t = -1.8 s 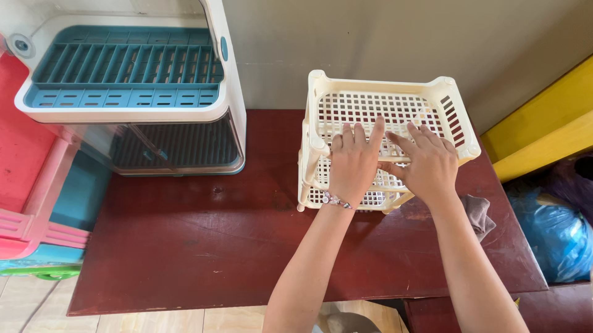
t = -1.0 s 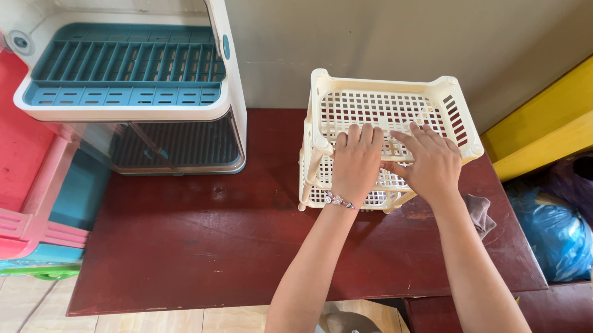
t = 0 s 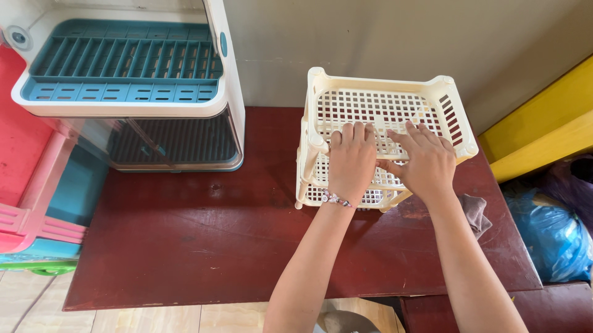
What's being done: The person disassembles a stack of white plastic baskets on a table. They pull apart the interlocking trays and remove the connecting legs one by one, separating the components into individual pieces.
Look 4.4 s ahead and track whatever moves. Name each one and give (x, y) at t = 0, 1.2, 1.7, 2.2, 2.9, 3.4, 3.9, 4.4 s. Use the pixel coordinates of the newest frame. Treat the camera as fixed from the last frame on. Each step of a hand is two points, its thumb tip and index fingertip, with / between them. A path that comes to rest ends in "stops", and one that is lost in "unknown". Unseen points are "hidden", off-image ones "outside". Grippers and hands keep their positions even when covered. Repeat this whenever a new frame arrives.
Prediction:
left hand: (367, 150)/(365, 127) (366, 148)/(367, 127) (367, 148)/(367, 129) (368, 147)/(368, 128) (377, 169)/(379, 143) (332, 151)/(331, 132) (333, 161)/(322, 155) (322, 153)/(330, 163)
right hand: (377, 160)/(393, 133) (377, 161)/(395, 133) (376, 161)/(395, 132) (379, 162)/(394, 132) (385, 162)/(395, 138) (343, 158)/(345, 150) (343, 172)/(343, 155) (330, 164)/(336, 148)

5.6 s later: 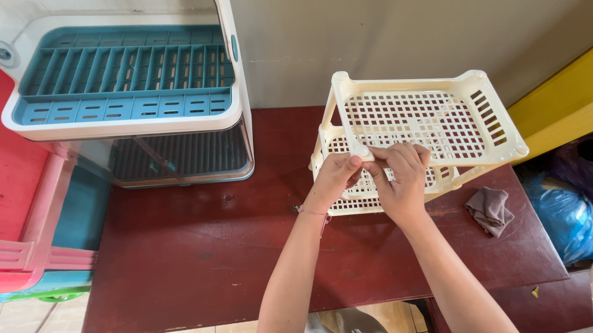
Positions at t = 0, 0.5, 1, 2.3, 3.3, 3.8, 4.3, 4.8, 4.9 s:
white plastic three-tier basket rack: (412, 139) (419, 140) (413, 138) (402, 140) (402, 137) (399, 143) (402, 144) stops
left hand: (354, 158)/(368, 173) (359, 153)/(365, 171) (429, 173)/(425, 156) (474, 165)/(471, 164) (477, 152)/(474, 151) (480, 148)/(472, 147) (477, 156)/(476, 145) (476, 149)/(477, 139) (479, 147)/(478, 139)
right hand: (364, 162)/(370, 152) (368, 158)/(375, 147) (451, 150)/(457, 142) (505, 150)/(470, 137) (500, 144)/(467, 139) (496, 138)/(463, 134) (492, 141)/(469, 137) (487, 134)/(469, 136) (488, 134)/(469, 137)

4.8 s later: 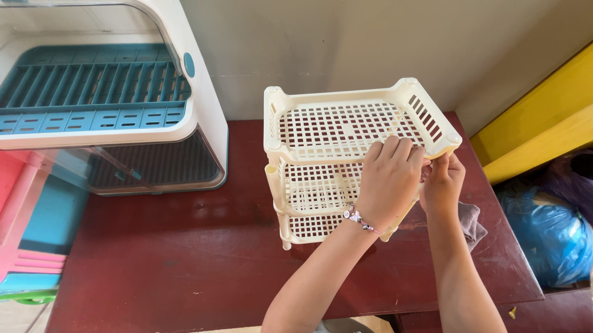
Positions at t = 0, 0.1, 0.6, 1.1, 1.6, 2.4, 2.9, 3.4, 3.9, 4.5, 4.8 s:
white plastic three-tier basket rack: (356, 158) (356, 158) (354, 163) (352, 163) (351, 165) (373, 144) (372, 140) (350, 158) (343, 165) (352, 176) (354, 176)
left hand: (417, 165)/(418, 154) (419, 163)/(418, 155) (434, 167)/(417, 167) (428, 163)/(419, 167) (431, 159)/(420, 162) (423, 172)/(428, 160) (428, 189)/(414, 176) (370, 223)/(364, 209) (333, 232)/(334, 224) (411, 250)/(424, 228) (427, 253)/(411, 243)
right hand: (444, 148)/(427, 150) (444, 148)/(428, 151) (457, 159)/(430, 141) (463, 150)/(432, 144) (463, 148)/(433, 143) (464, 169)/(435, 148) (400, 199)/(391, 186) (452, 185)/(450, 185) (438, 216)/(414, 197) (433, 234)/(402, 227) (428, 234)/(391, 227)

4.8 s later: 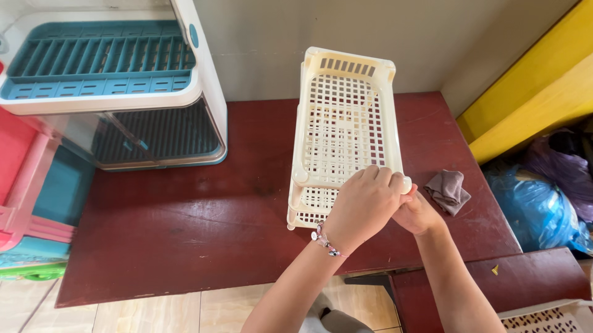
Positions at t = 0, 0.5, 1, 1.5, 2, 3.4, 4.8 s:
white plastic three-tier basket rack: (345, 137) (346, 137) (349, 137) (350, 139) (352, 138) (362, 147) (357, 140)
left hand: (408, 194)/(394, 187) (412, 194)/(397, 186) (419, 198)/(401, 186) (414, 197)/(408, 185) (411, 195)/(408, 184) (437, 199)/(424, 184) (435, 194)/(417, 176)
right hand: (411, 189)/(379, 188) (421, 194)/(386, 178) (422, 197)/(390, 179) (416, 192)/(386, 189) (398, 211)/(392, 206) (395, 197)/(389, 187) (395, 186)/(402, 171)

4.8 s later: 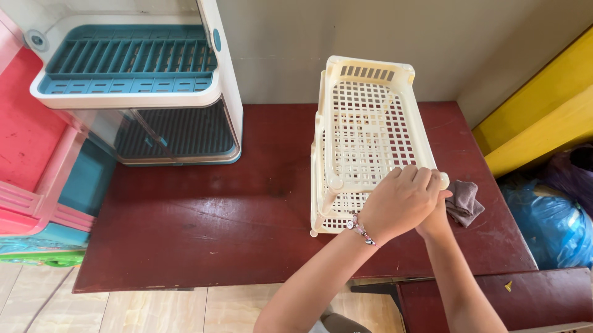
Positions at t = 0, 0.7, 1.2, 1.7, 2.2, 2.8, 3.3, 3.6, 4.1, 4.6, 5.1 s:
left hand: (448, 197)/(431, 179) (436, 204)/(430, 168) (344, 189)/(344, 191) (353, 198)/(351, 195) (357, 203)/(354, 206) (353, 197)/(354, 194) (353, 196)/(353, 192) (352, 207)/(350, 209) (352, 198)/(353, 197) (360, 203)/(352, 206) (329, 126)/(348, 128)
right hand: (408, 190)/(415, 176) (419, 202)/(435, 173) (361, 199)/(361, 174) (362, 192)/(361, 184) (362, 194)/(356, 182) (360, 192)/(356, 181) (362, 192)/(356, 181) (364, 192)/(357, 181) (361, 192)/(356, 180) (381, 179)/(380, 168) (373, 193)/(369, 178)

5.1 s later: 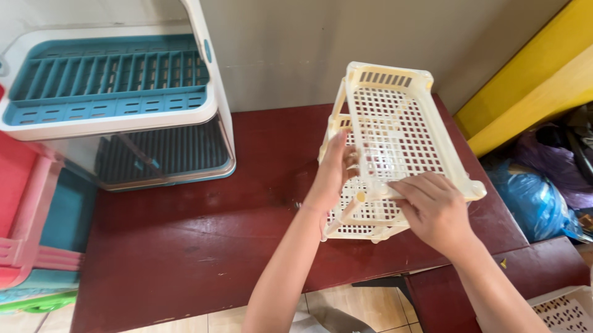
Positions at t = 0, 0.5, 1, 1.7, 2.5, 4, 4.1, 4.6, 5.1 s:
white plastic three-tier basket rack: (394, 150) (391, 146) (392, 144) (396, 134) (396, 136) (407, 143) stops
left hand: (343, 135)/(358, 134) (383, 142)/(363, 133) (343, 144)/(312, 136) (339, 139)/(331, 137) (348, 183)/(323, 168) (386, 197)/(390, 203) (386, 197)/(393, 203) (387, 196)/(384, 210) (392, 201)/(388, 207)
right hand: (398, 199)/(394, 185) (456, 188)/(443, 175) (475, 195)/(472, 164) (474, 150)/(487, 129) (463, 155)/(496, 133) (406, 198)/(401, 181) (412, 195)/(403, 184) stops

